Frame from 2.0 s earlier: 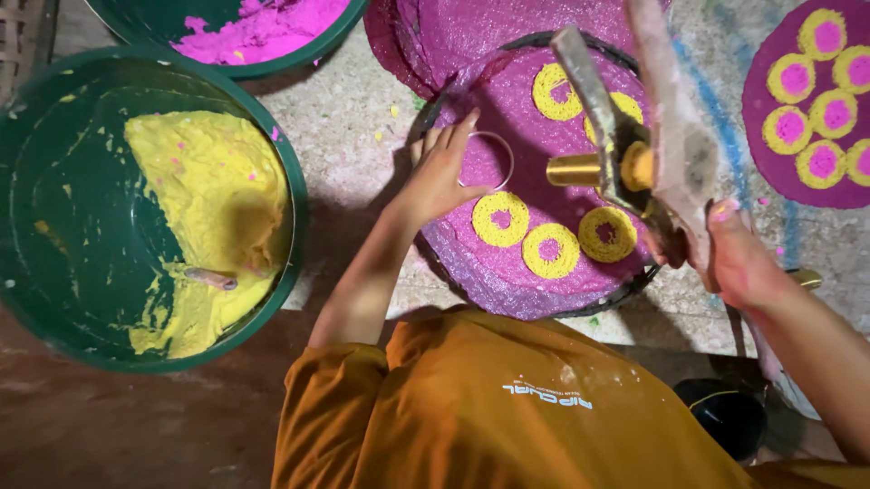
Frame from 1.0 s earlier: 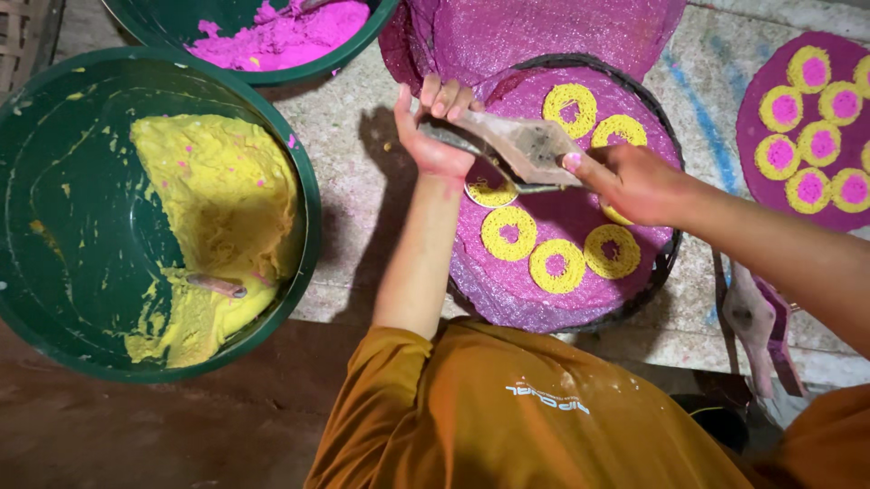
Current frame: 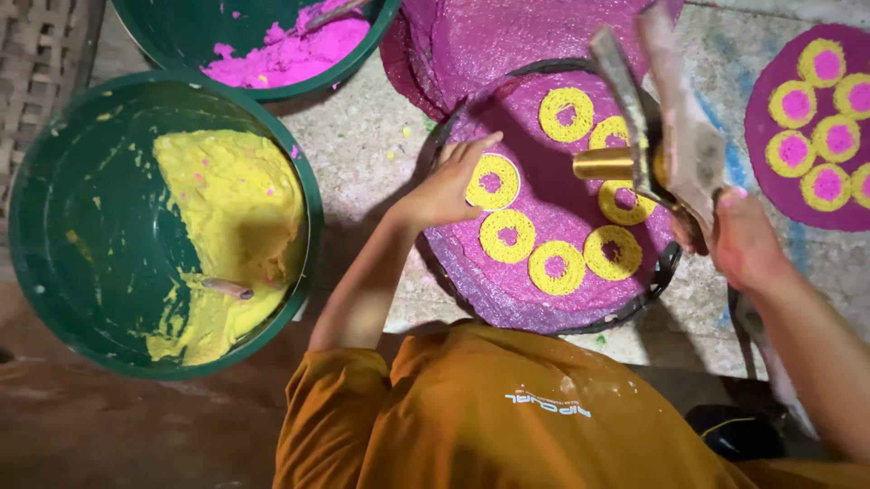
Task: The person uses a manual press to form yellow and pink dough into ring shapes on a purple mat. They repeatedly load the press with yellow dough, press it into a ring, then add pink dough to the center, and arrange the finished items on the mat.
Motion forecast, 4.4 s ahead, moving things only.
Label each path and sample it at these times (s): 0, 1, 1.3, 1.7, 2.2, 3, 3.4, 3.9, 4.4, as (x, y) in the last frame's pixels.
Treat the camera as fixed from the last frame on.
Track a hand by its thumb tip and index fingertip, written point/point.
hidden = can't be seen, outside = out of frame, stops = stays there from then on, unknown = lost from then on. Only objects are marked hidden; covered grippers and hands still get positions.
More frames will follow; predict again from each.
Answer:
wooden press with yellow dough: (666, 163) (630, 324) outside outside (59, 443) (83, 419) (54, 419) (134, 393) (66, 413)
thin white ring mold: (491, 182) (566, 243) stops
short spatula with yellow dough: (227, 288) (227, 288) (227, 288) (227, 288) (227, 288) (241, 304) (259, 351) (197, 319) (129, 378)
left hand: (479, 212)/(495, 135) (608, 332)/(623, 302) (504, 450)/(516, 430) (314, 471)/(335, 437) (83, 471)/(90, 410) (80, 396)/(24, 379) (73, 377)/outside (151, 398)/(78, 355) (103, 403)/(57, 363)
right hand: (721, 186)/(678, 207) (704, 387)/(718, 350) outside/(640, 474) outside (61, 365)/outside (237, 317)/(243, 304) (273, 367)/(243, 358) (188, 347)/(191, 318) (157, 392)/(130, 379)

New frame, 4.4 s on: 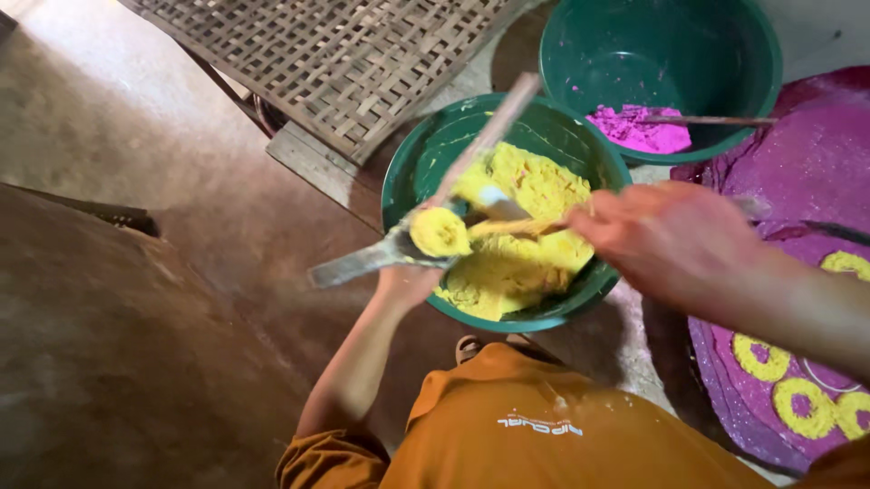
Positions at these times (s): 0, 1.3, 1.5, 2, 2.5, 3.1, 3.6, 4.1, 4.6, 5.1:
wooden press with yellow dough: (432, 231) (432, 190) (388, 158) (700, 309) (795, 408) outside outside outside outside outside
thin white ring mold: (832, 364) (832, 364) (832, 364) (832, 364) (832, 364) (832, 364) (832, 364) (832, 364) (832, 364) (823, 340)
short spatula with yellow dough: (523, 228) (495, 240) (499, 266) (501, 249) (503, 232) stops
left hand: (464, 238)/(450, 197) (449, 199)/(421, 156) (424, 174)/(405, 147) (642, 346)/(665, 305) (779, 434)/(789, 417) outside (794, 210)/(809, 219) (827, 213)/(837, 225) (809, 235)/(832, 237) (800, 373)/(834, 299)
right hand: (620, 235)/(585, 220) (517, 262)/(502, 233) (524, 285)/(506, 253) outside (843, 436)/outside outside outside outside outside outside

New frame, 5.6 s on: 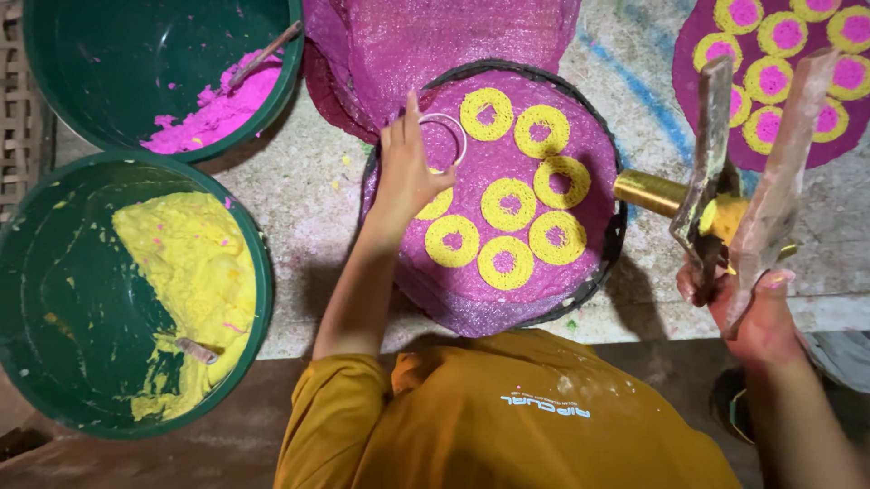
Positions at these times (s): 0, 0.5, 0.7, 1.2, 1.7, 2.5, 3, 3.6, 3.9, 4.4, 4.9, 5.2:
wooden press with yellow dough: (731, 217) (725, 223) (727, 222) (664, 197) (568, 171) (440, 179) (435, 179) (425, 186) (506, 138) (673, 88) (604, 60) (587, 58)
thin white ring mold: (438, 143) (431, 133) (413, 206) (413, 206) (413, 206) (413, 206) (413, 206) (413, 206) (413, 206) (397, 207) (350, 288) (346, 273)
left hand: (455, 170)/(408, 88) (443, 161)/(415, 74) (445, 158)/(404, 79) (380, 197)/(371, 168) (401, 244)/(365, 198) (283, 146)/(318, 150) (302, 158)/(328, 169) (297, 160)/(321, 169) (383, 166)/(382, 132) (426, 237)/(378, 182) (372, 289)/(318, 257) (364, 290)/(308, 255)
right hand: (797, 276)/(700, 241) (786, 287)/(702, 236) (788, 282)/(710, 229) (711, 242)/(654, 237) (635, 200)/(578, 208) (476, 177)/(511, 218) (457, 184)/(483, 188) (455, 187)/(476, 196) (552, 142)/(553, 148) (704, 131)/(665, 152) (604, 99)/(640, 88) (689, 146)/(734, 117)

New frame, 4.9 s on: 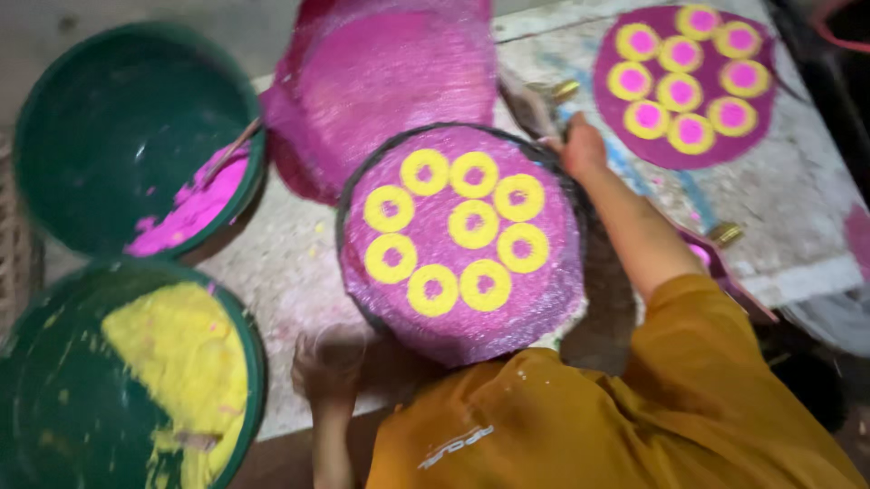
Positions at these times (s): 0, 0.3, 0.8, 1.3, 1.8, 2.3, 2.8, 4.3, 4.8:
wooden press with pink dough: (704, 258) (704, 258) (691, 234) (456, 241) (425, 249) (412, 218) (395, 212) (434, 149) (435, 144)
left hand: (359, 352)/(302, 331) (352, 355)/(292, 330) (361, 294)/(327, 263) (292, 218)/(325, 211) (284, 229)/(317, 236) (247, 200)/(278, 204) (247, 196)/(277, 203) (308, 116)/(332, 127) (319, 111)/(343, 115)
right hand: (541, 141)/(570, 127) (618, 172)/(649, 141) (679, 292)/(694, 282) (496, 247)/(491, 278) (450, 255)/(488, 285) (441, 221)/(470, 253) (414, 218)/(442, 236) (451, 153)/(466, 156) (453, 153)/(461, 151)

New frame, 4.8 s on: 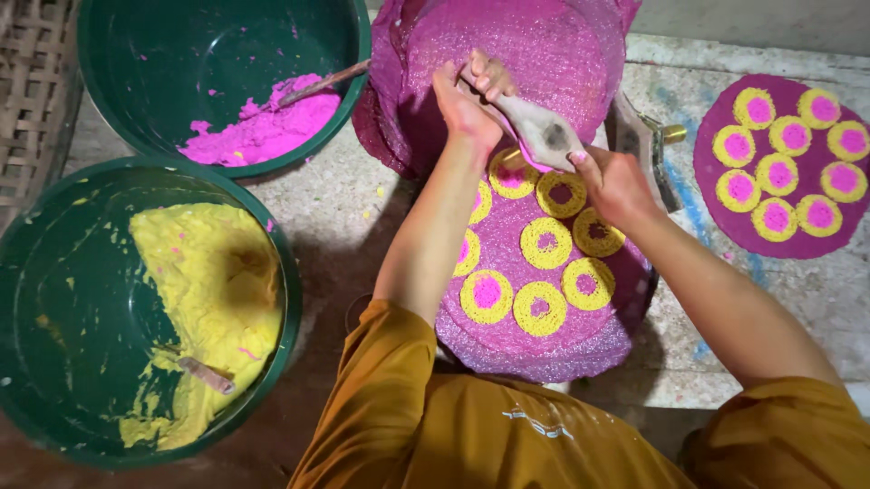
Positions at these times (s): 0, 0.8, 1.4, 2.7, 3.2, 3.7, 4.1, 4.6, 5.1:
wooden press with pink dough: (546, 136) (559, 161) outside (9, 113) (25, 113) outside (97, 208) (103, 264) (73, 282)
long wooden spatula with pink dough: (324, 83) (324, 83) (324, 83) (248, 105) (203, 139) (251, 120) (169, 170) (134, 256) (97, 273)
left hand: (451, 59)/(477, 73) (521, 203)/(515, 120) outside (47, 105)/outside (66, 107)/(8, 79) outside (149, 230)/(99, 177) (144, 274)/(128, 242) (91, 283)/(63, 227)
right hand: (575, 154)/(575, 153) (599, 235)/(598, 217) outside (257, 116)/(243, 115) (200, 161)/(169, 132) (247, 139)/(233, 118) (171, 206)/(191, 200) (176, 271)/(135, 246) (137, 292)/(99, 263)

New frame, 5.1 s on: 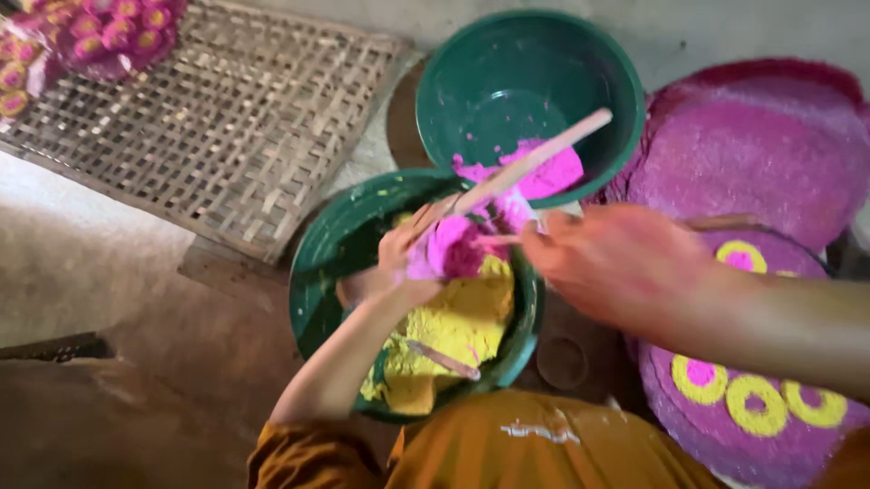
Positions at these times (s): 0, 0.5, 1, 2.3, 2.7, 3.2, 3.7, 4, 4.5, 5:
wooden press with pink dough: (446, 244) (416, 241) (406, 243) (408, 206) (355, 158) (576, 245) (600, 362) (735, 341) outside outside
round black tray with purple mat: (754, 353) (754, 353) (754, 353) (754, 353) (754, 353) (754, 353) (754, 353) (754, 353) (746, 329) (746, 316)
long wooden spatula with pink dough: (523, 239) (529, 224) (543, 225) (491, 213) (551, 188) (565, 178) (578, 170) stops
left hand: (458, 249)/(455, 207) (449, 254)/(437, 224) (438, 245)/(430, 201) (423, 205)/(402, 168) (380, 167)/(368, 152) (531, 297)/(551, 266) (605, 411)/(632, 364) (715, 375)/(733, 315) (641, 380)/(611, 330) (671, 240)/(663, 217)
right hand: (571, 258)/(540, 232) (619, 245)/(573, 222) (636, 258)/(570, 218) (504, 237)/(485, 207) (569, 209)/(549, 184) (665, 199)/(649, 110) (617, 404)/(626, 374) (800, 451)/(705, 373) outside outside/(869, 407)

